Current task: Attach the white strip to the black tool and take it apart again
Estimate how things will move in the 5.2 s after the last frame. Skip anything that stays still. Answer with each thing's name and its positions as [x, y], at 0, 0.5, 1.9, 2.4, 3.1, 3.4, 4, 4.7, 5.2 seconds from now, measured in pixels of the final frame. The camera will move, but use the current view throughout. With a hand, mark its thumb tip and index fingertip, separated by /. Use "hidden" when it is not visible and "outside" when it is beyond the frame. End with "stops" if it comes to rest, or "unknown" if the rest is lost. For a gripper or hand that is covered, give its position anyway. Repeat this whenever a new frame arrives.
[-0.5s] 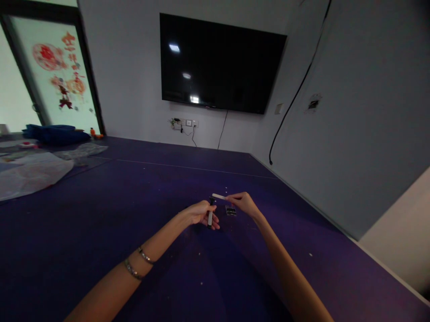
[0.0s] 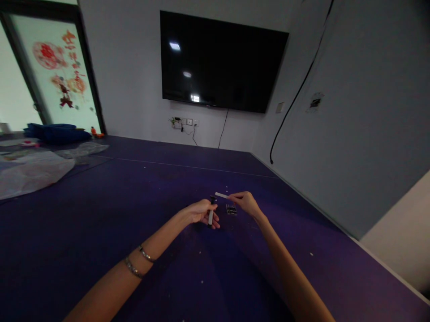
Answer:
black and grey razor handle: [211, 215] [205, 201] [210, 202] [209, 203] [209, 205] [209, 205] [212, 202] stops
long white strip: [225, 197] [226, 191] [222, 229] stops
dark razor blade cartridge: hidden hidden hidden hidden [229, 201] [228, 200] [222, 190] [216, 189] [216, 190]
left hand: [218, 206]/[217, 211] [213, 191]/[210, 195] [218, 193]/[217, 196] [217, 196]/[216, 198] [218, 198]/[217, 200] [218, 198]/[217, 200] [222, 203]/[215, 200] [224, 205]/[215, 203] [224, 205]/[214, 204]

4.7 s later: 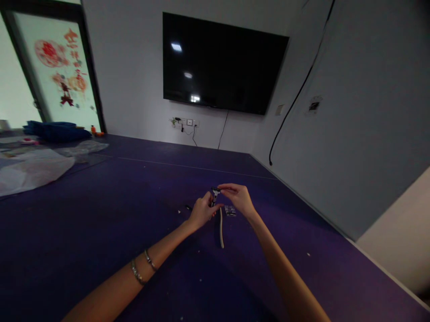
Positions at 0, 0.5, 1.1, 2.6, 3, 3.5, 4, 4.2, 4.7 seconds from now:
black and grey razor handle: [212, 200] [212, 201] [212, 201] [212, 204] [212, 216] [210, 219] stops
dark razor blade cartridge: [215, 189] [215, 190] [215, 191] [211, 188] [213, 203] stops
dark razor blade cartridge: [188, 207] [188, 207] [188, 207] [188, 207] [189, 207] [189, 208] [190, 206] [204, 202] [211, 201]
left hand: [223, 205]/[214, 203] [223, 205]/[213, 204] [224, 206]/[214, 205] [206, 197]/[204, 200] [185, 207]/[191, 205] [183, 207]/[188, 207] [186, 206]/[189, 206] [196, 203]/[199, 202] [208, 203]/[209, 202]
right hand: [222, 191]/[219, 187] [221, 191]/[219, 188] [222, 193]/[219, 190] [212, 204]/[213, 212] [210, 217]/[215, 218] [215, 211]/[218, 217] [222, 204]/[221, 207] [221, 201]/[218, 201] [217, 203]/[216, 203]

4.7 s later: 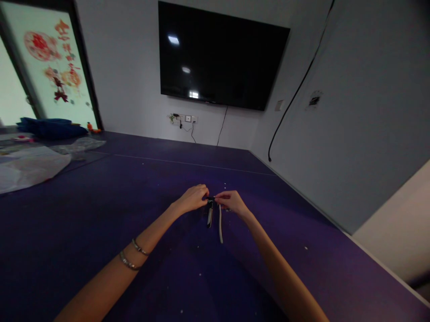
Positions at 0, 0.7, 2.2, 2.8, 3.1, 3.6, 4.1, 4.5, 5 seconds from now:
black and grey razor handle: [210, 215] [210, 215] [210, 215] [210, 215] [210, 215] [209, 215] [217, 201] [257, 212] [281, 224]
dark razor blade cartridge: [210, 202] [210, 202] [210, 202] [210, 202] [210, 203] [210, 202] [218, 187] [252, 195] [270, 211]
dark razor blade cartridge: [210, 198] [228, 201] hidden hidden hidden hidden hidden hidden hidden
left hand: [207, 200]/[208, 199] [226, 208]/[225, 196] [228, 203]/[229, 188] [197, 199]/[197, 198] [214, 215]/[205, 218] [212, 216]/[208, 220] [217, 206]/[214, 207] [226, 222]/[219, 224] [222, 220]/[218, 222]
right hand: [216, 200]/[215, 199] [235, 202]/[232, 201] [240, 202]/[237, 199] [242, 204]/[239, 200] [242, 204]/[239, 200] [241, 200]/[240, 195] [213, 197]/[215, 200] [253, 206]/[252, 208] [277, 219]/[276, 220]

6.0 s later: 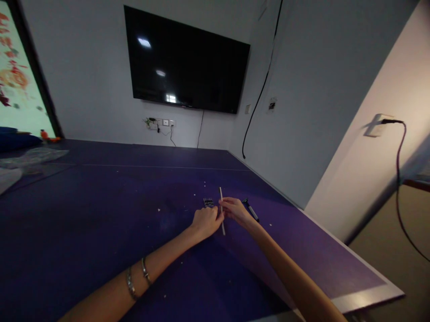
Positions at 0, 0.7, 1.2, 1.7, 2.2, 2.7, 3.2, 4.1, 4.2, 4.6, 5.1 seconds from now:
long white strip: [222, 211] [260, 211] [259, 212] [253, 211] stops
razor cartridge tray: [208, 203] [208, 203] [208, 202] [219, 207] [247, 201] [266, 210] stops
left hand: [222, 213]/[216, 215] [207, 206]/[207, 196] [208, 206]/[209, 198] [220, 214]/[220, 200] [217, 209]/[215, 199] [205, 209]/[205, 204] [198, 209]/[198, 204] [155, 211]/[155, 205] stops
right hand: [220, 202]/[220, 202] [257, 207]/[257, 210] [255, 203]/[256, 208] [227, 216]/[222, 199] [251, 206]/[247, 197] [272, 214]/[263, 204] unknown

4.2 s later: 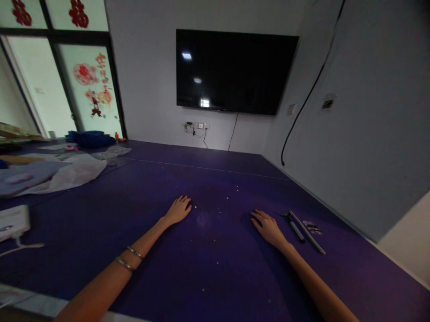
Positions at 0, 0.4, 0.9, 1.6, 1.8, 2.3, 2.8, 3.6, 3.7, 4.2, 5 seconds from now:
black and grey razor handle: [296, 230] [296, 230] [296, 230] [296, 230] [296, 230] [296, 226] [293, 221] [243, 214] [233, 212] [213, 208] [214, 207]
dark razor blade cartridge: [286, 216] [286, 216] [286, 216] [286, 216] [286, 216] [285, 214] [281, 207] [241, 202] [235, 201] [214, 198] [213, 198]
left hand: [191, 206]/[191, 201] [191, 207]/[190, 201] [191, 207]/[191, 201] [190, 206]/[190, 200] [190, 206]/[190, 200] [190, 205]/[190, 200] [199, 200]/[200, 198] [240, 208]/[239, 216] [231, 207]/[229, 213] [217, 207]/[212, 208] [216, 211]/[211, 213]
right hand: [253, 220]/[250, 213] [253, 220]/[250, 214] [253, 220]/[251, 214] [262, 215]/[259, 210] [288, 218]/[283, 215] [299, 233]/[298, 234] [293, 227]/[290, 229] [244, 219]/[241, 219] [246, 220]/[243, 222] [291, 233]/[287, 236] unknown

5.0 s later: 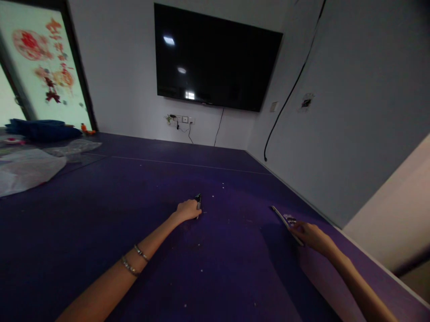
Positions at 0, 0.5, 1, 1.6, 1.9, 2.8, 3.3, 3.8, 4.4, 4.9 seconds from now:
long white strip: [287, 225] [285, 224] [228, 211] [210, 210] stops
razor cartridge tray: [290, 220] [290, 220] [290, 220] [290, 220] [290, 220] [290, 219] [290, 218] [267, 210] [222, 203] [222, 204]

